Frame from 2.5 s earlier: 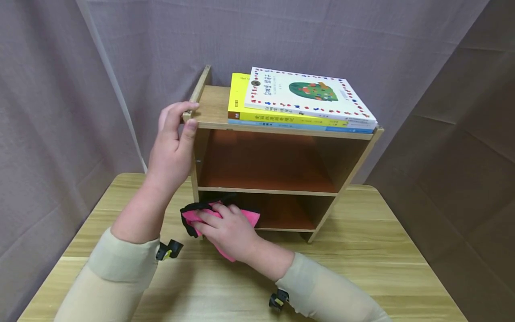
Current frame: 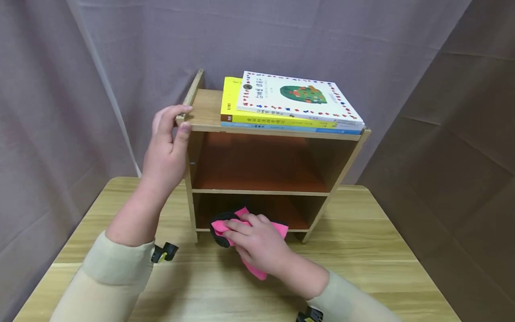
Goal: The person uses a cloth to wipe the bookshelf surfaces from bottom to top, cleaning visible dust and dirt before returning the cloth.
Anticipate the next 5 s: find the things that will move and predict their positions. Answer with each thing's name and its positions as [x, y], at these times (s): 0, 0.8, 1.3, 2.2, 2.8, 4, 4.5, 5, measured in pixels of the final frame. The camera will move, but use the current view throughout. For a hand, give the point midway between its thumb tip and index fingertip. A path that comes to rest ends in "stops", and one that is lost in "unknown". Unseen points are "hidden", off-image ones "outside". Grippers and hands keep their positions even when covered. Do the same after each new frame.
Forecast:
pink cloth with black trim: [248, 237] [265, 244] [271, 256] [290, 232] [306, 197] [340, 163] [348, 162] [345, 161]
right hand: [237, 237] [253, 243] [259, 261] [274, 235] [286, 207] [309, 152] [316, 150] [315, 159]

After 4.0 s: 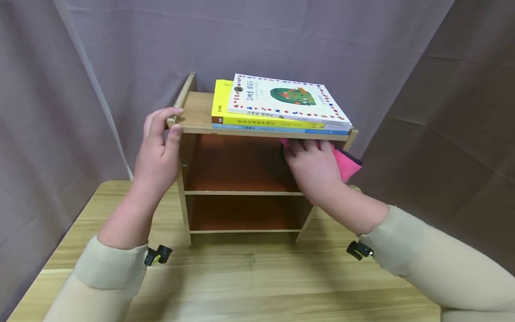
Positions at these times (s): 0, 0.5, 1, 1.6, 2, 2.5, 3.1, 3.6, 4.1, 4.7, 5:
pink cloth with black trim: [330, 163] [338, 162] [335, 160] [326, 163] [325, 162] [315, 169] [301, 178] [294, 178] [273, 179] [248, 178] [238, 177]
right hand: [300, 153] [307, 150] [306, 159] [309, 167] [311, 161] [305, 168] [288, 171] [280, 169] [257, 174] [233, 176] [224, 176]

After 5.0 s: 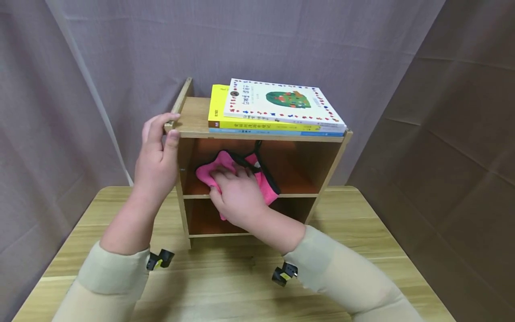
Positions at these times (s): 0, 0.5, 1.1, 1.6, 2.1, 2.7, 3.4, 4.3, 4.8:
pink cloth with black trim: [236, 180] [223, 176] [224, 178] [224, 182] [224, 181] [225, 178] [208, 168] [184, 173] [189, 175]
right hand: [222, 179] [206, 183] [203, 185] [204, 183] [209, 177] [218, 161] [216, 144] [190, 152] [193, 165]

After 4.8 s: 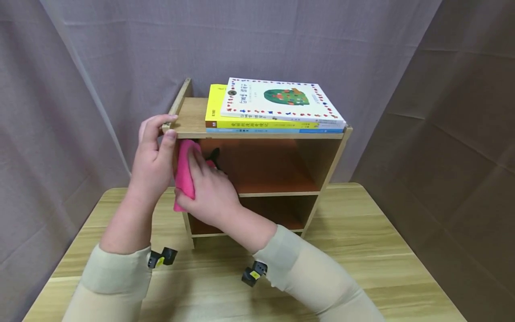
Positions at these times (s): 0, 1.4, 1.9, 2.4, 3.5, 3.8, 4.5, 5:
pink cloth with black trim: [189, 175] [208, 185] [216, 186] [222, 187] [259, 186] [275, 182] [349, 165] [386, 153]
right hand: [193, 166] [203, 189] [216, 194] [225, 197] [262, 199] [277, 195] [346, 176] [380, 159]

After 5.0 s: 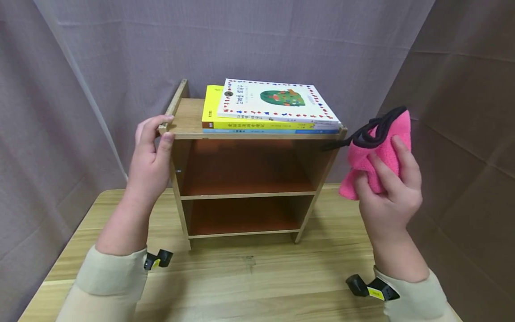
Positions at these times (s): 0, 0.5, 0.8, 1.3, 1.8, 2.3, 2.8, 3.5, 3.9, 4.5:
pink cloth with black trim: [380, 153] [371, 150] [351, 148] [345, 148] [339, 158] [332, 172] [327, 180] [332, 181] [323, 184] [321, 179]
right hand: [375, 159] [368, 153] [350, 151] [342, 149] [337, 159] [333, 173] [331, 179] [337, 176] [334, 175] [335, 171]

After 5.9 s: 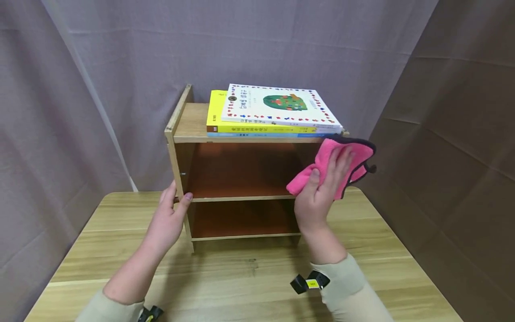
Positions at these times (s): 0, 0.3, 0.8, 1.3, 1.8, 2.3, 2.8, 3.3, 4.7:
pink cloth with black trim: [336, 167] [332, 168] [305, 168] [287, 167] [268, 166] [250, 165] [229, 163] hidden [205, 168]
left hand: [197, 183] [198, 183] [197, 182] [198, 182] [197, 181] [198, 181] [197, 181] [197, 183] [197, 200]
right hand: [334, 157] [322, 157] [289, 159] [268, 161] [248, 165] [230, 167] [205, 168] unknown

